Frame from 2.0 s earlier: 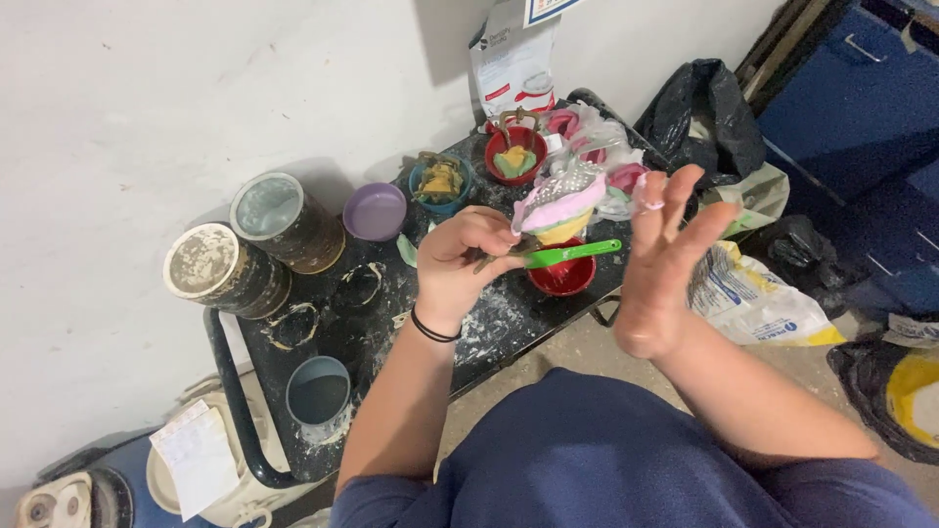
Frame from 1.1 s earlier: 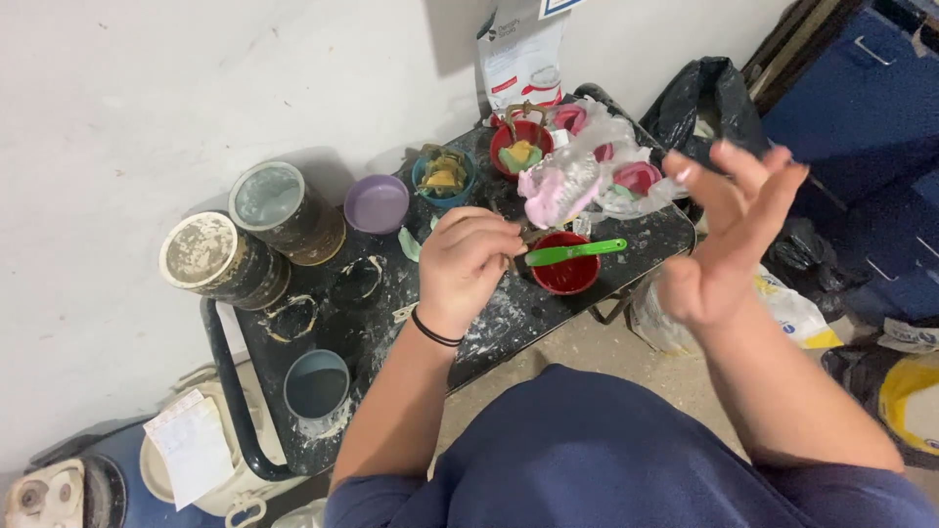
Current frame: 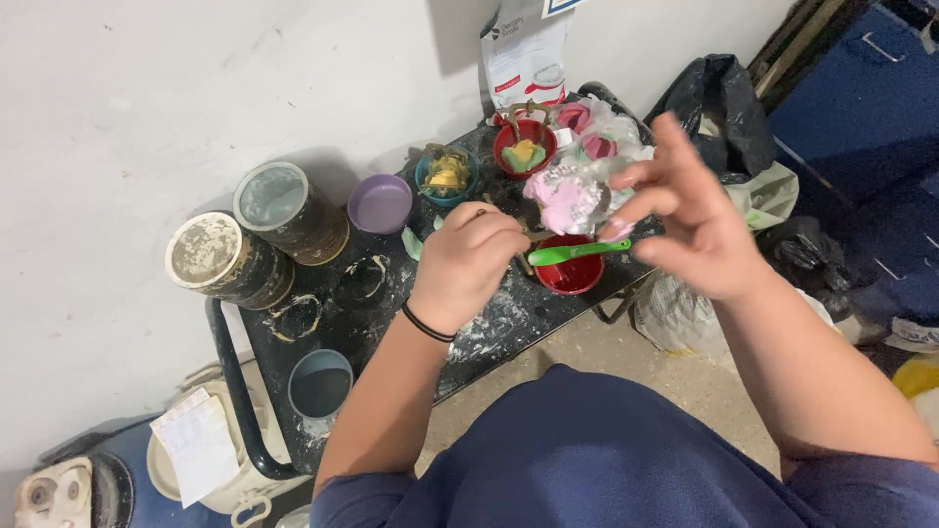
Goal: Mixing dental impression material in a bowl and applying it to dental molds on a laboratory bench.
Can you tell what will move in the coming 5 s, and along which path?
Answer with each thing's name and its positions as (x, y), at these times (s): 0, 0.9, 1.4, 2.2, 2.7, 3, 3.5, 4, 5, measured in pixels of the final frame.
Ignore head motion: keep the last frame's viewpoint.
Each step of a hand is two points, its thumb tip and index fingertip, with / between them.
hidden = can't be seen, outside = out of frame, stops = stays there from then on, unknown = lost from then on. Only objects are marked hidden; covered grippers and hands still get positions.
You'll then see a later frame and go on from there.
dental mold on metal articulator with pink paste: (565, 202) (584, 217) (570, 205) (558, 193) (534, 233) (541, 247) (539, 253) (501, 210) (519, 208)
left hand: (509, 234)/(522, 246) (564, 268)/(541, 260) (551, 259)/(530, 253) (543, 246)/(525, 249) (523, 274)/(500, 264) (527, 286)/(498, 279) (517, 293)/(501, 279) (503, 266)/(480, 247) (507, 265)/(486, 247)
right hand: (637, 245)/(665, 120) (574, 312)/(680, 214) (625, 304)/(720, 182) (574, 285)/(630, 180) (584, 366)/(571, 307) (577, 365)/(568, 303) (698, 276)/(719, 199) (659, 271)/(639, 194) (685, 237)/(653, 153)

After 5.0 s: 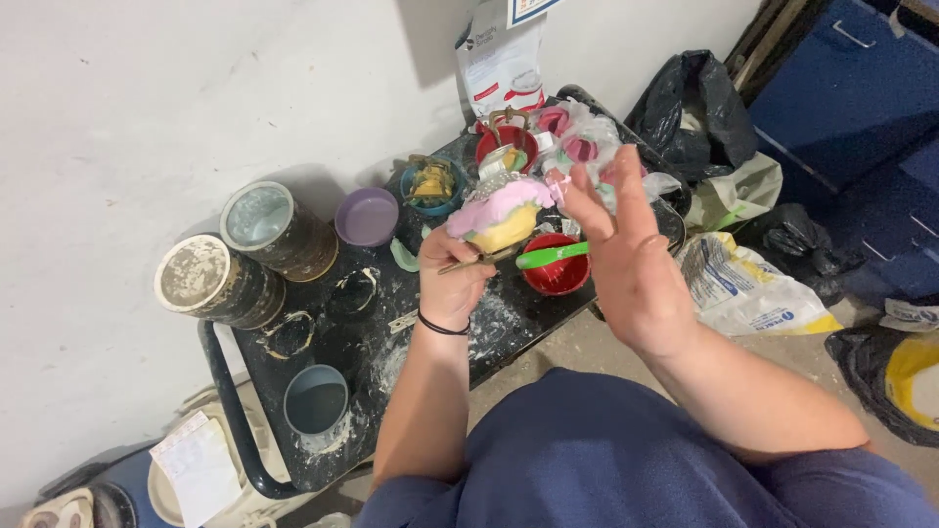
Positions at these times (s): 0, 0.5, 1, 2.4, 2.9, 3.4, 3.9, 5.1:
dental mold on metal articulator with pink paste: (500, 216) (498, 219) (440, 309) stops
left hand: (492, 273)/(469, 256) (478, 271)/(462, 263) (433, 341)/(436, 346) (488, 317)/(500, 282) (523, 292)/(508, 236) (577, 311)/(581, 229) (583, 302)/(583, 226) (585, 290)/(583, 224)
right hand: (656, 237)/(623, 155) (690, 175)/(688, 100) (585, 289)/(577, 259) (580, 297)/(548, 278) (577, 293)/(553, 281) (600, 315)/(590, 310) (612, 313)/(604, 315) (627, 339)/(617, 341)

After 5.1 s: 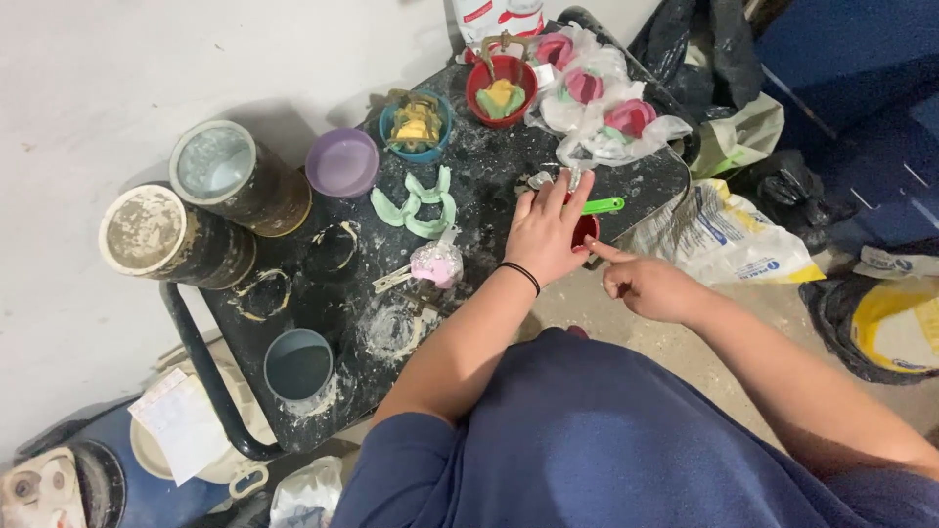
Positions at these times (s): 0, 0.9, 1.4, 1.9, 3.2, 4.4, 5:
green spatula: (597, 207) (597, 207) (597, 207) (597, 207) (553, 227) (618, 200) (598, 209)
left hand: (583, 244)/(587, 172) (593, 261)/(588, 172) (586, 258)/(569, 167) (526, 270)/(568, 239) (438, 233)/(524, 188) (581, 268)/(527, 176) (588, 256)/(611, 234)
right hand: (627, 297)/(616, 299) (636, 284)/(620, 285) (630, 276)/(626, 278) (630, 270)/(623, 268) (577, 247)/(581, 230) (616, 234)/(616, 236) (609, 248)/(591, 246)

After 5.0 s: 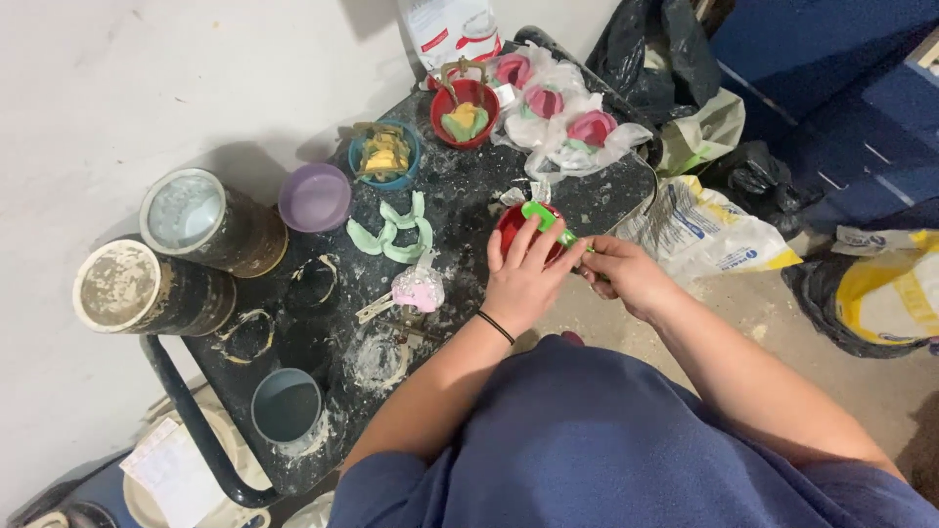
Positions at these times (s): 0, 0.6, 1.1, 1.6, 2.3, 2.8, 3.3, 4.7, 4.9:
green spatula: (558, 229) (584, 223) (565, 223) (568, 225) (595, 221) (581, 224) (556, 244) (614, 218) (583, 205)
left hand: (565, 266)/(584, 244) (522, 275)/(529, 256) (523, 272)/(514, 266) (566, 249)/(586, 232) (520, 263)/(524, 258) (524, 261)/(494, 243) (556, 257)/(543, 186) (555, 271)/(506, 191) (522, 267)/(489, 219)
right hand: (585, 257)/(568, 256) (609, 256)/(595, 244) (604, 257)/(594, 220) (599, 254)/(603, 232) (619, 256)/(609, 250) (600, 254)/(594, 250) (594, 272)/(570, 250) (614, 244)/(607, 239) (585, 221)/(572, 231)

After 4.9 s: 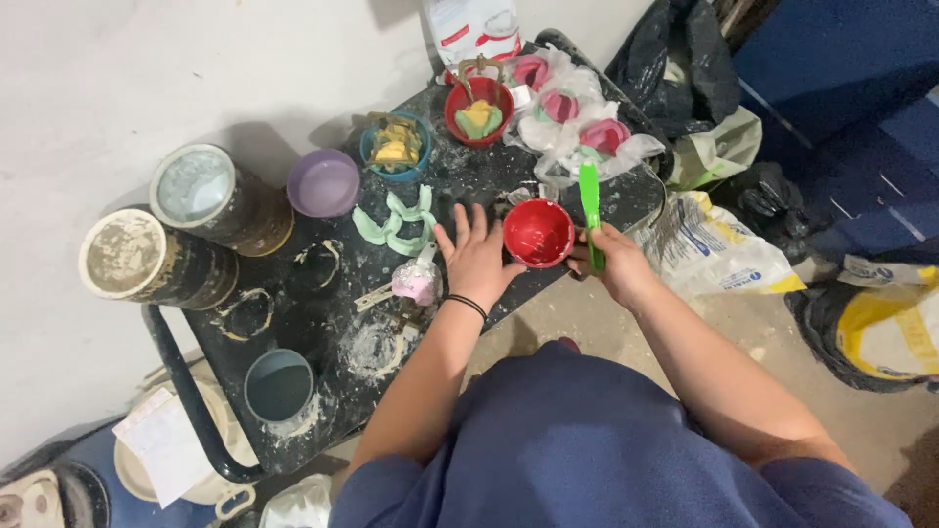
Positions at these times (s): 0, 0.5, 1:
green spatula: (591, 213) (548, 210) (526, 276)
red mixing bowl: (537, 235) (504, 242) (489, 277)
left hand: (525, 269)/(496, 219) (464, 214)/(489, 191) (464, 212)/(516, 212)
right hand: (592, 228)/(579, 238) (565, 238)/(563, 214) (573, 271)/(548, 264)

